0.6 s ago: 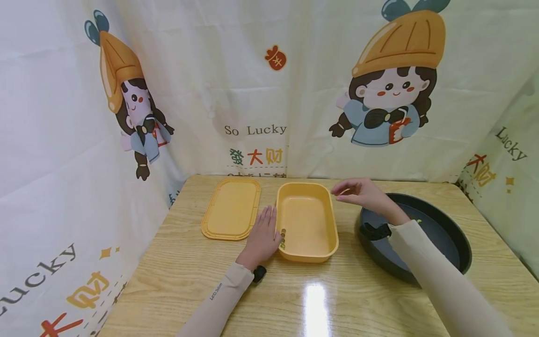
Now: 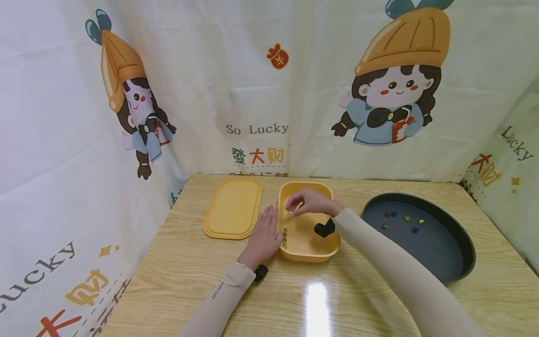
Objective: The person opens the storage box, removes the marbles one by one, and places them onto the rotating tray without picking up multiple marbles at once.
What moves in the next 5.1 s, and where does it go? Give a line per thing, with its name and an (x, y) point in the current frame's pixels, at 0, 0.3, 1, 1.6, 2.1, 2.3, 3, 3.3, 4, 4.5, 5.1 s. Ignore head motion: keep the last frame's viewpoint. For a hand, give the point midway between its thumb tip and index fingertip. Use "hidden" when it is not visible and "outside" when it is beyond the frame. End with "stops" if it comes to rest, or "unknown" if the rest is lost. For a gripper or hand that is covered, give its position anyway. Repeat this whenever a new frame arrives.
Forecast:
clear grey glass marble: (285, 230) (285, 230) (285, 229) (285, 229) (293, 218) (304, 213) (367, 214) (394, 217) (399, 225) stops
right hand: (289, 214) (285, 223) (285, 233) (285, 230) (293, 220) (305, 216) (370, 216) (396, 218) (405, 228) (403, 231) (406, 222)

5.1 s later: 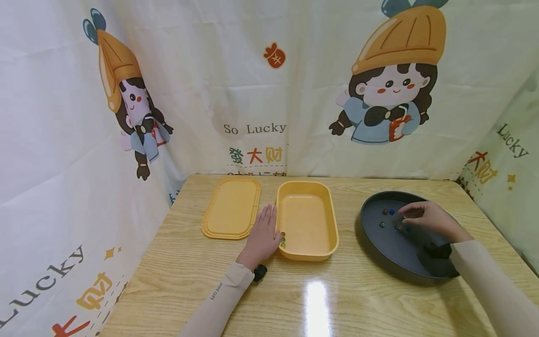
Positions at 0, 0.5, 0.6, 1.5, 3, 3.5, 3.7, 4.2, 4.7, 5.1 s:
reddish-brown glass marble: (283, 234) (283, 234) (283, 234) (283, 234) (282, 234) (282, 233) (285, 229) (297, 222) (320, 211) (353, 203)
right hand: (404, 220) (393, 201) (383, 198) (298, 205) (282, 236) (283, 234) (285, 232) (297, 223) (321, 214) (354, 205)

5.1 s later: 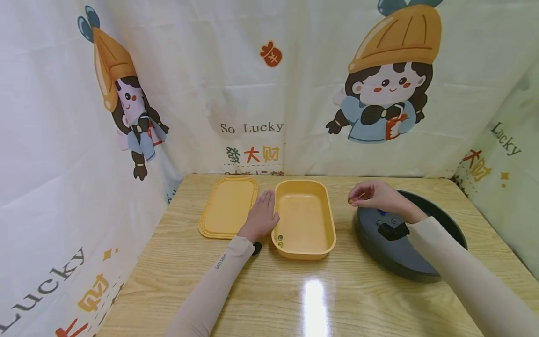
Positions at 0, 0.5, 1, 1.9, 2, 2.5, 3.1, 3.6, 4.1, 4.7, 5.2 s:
reddish-brown glass marble: (350, 202) (390, 206) (403, 216) (415, 230) stops
right hand: (351, 203) (393, 206) (406, 217) (418, 233) (418, 233) (424, 228) (395, 196) (325, 199) (292, 217) (282, 236) (281, 240)

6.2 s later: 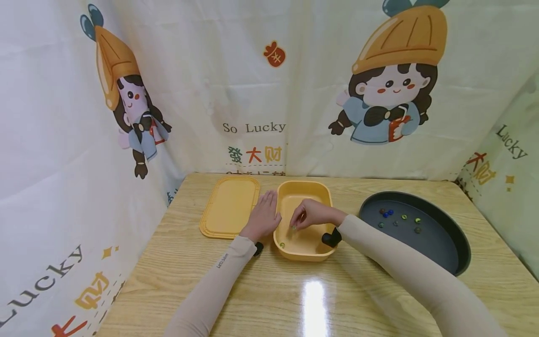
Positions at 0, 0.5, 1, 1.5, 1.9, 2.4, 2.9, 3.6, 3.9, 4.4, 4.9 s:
clear green glass marble: (294, 229) (313, 218) (353, 210) (387, 217) (400, 231) (404, 237) (407, 237) (397, 223) stops
right hand: (294, 230) (314, 219) (354, 213) (389, 220) (404, 234) (408, 243) (410, 242) (397, 207) (363, 197) (315, 204) (292, 219)

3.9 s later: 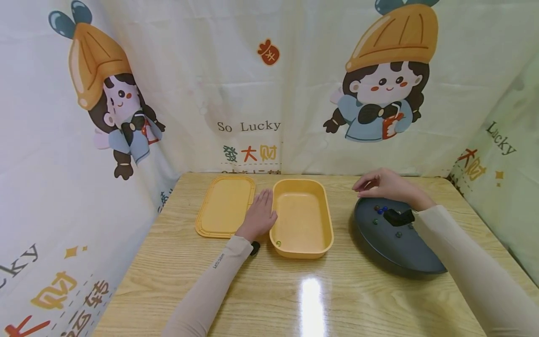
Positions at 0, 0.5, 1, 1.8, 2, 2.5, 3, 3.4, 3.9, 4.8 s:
yellow-green glass marble: (279, 243) (279, 243) (279, 243) (279, 243) (280, 244) (281, 246) (283, 245) (286, 235) (302, 224) (374, 208)
right hand: (357, 195) (310, 202) (287, 217) (280, 243) (280, 247) (282, 252) (282, 250) (285, 241) (301, 226) (376, 211)

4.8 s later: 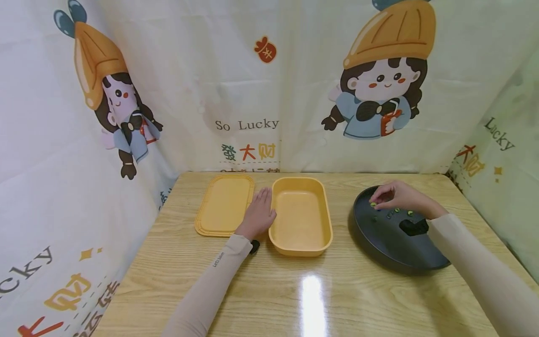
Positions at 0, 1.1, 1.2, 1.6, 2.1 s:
yellow-green glass marble: (373, 205) (398, 230) stops
right hand: (375, 208) (402, 234) (402, 234) (401, 235) (415, 217)

